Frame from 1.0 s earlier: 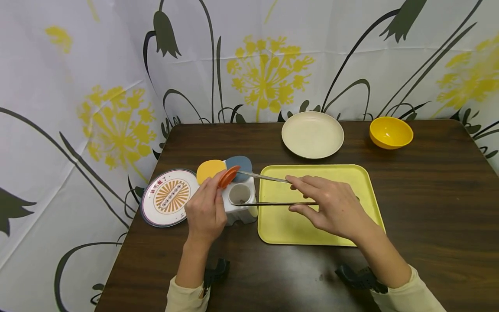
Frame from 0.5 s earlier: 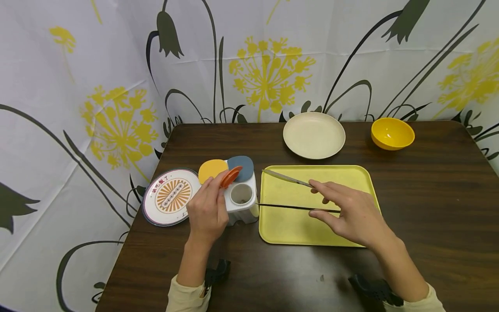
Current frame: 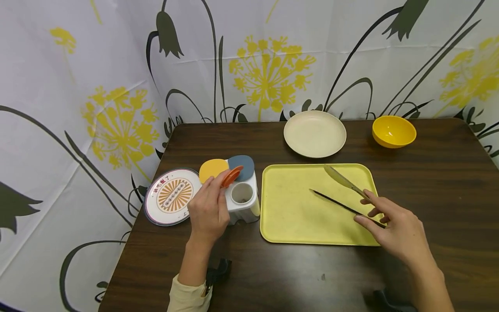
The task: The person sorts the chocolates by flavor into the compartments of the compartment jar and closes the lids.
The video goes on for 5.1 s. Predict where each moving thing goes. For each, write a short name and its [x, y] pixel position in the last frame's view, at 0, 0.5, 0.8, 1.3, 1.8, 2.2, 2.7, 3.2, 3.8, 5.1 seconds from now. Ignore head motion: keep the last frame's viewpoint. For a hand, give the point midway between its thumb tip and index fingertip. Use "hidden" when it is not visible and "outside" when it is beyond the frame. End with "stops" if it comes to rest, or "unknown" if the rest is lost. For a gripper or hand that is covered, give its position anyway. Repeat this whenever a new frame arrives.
metal tongs: [366, 208] [424, 218] [432, 222] stops
orange jar lid: [232, 177] [232, 176] [232, 176] [232, 176] [232, 177] [232, 177] [233, 177] [234, 181] [236, 182] [240, 192]
left hand: [217, 180] [217, 180] [217, 181] [217, 180] [217, 180] [218, 181] [218, 181] [222, 183] [222, 183] [225, 190]
right hand: [348, 204] [406, 206] [417, 209] [416, 211] [414, 211] [414, 211] [415, 197] [313, 197] [250, 192] [239, 197]

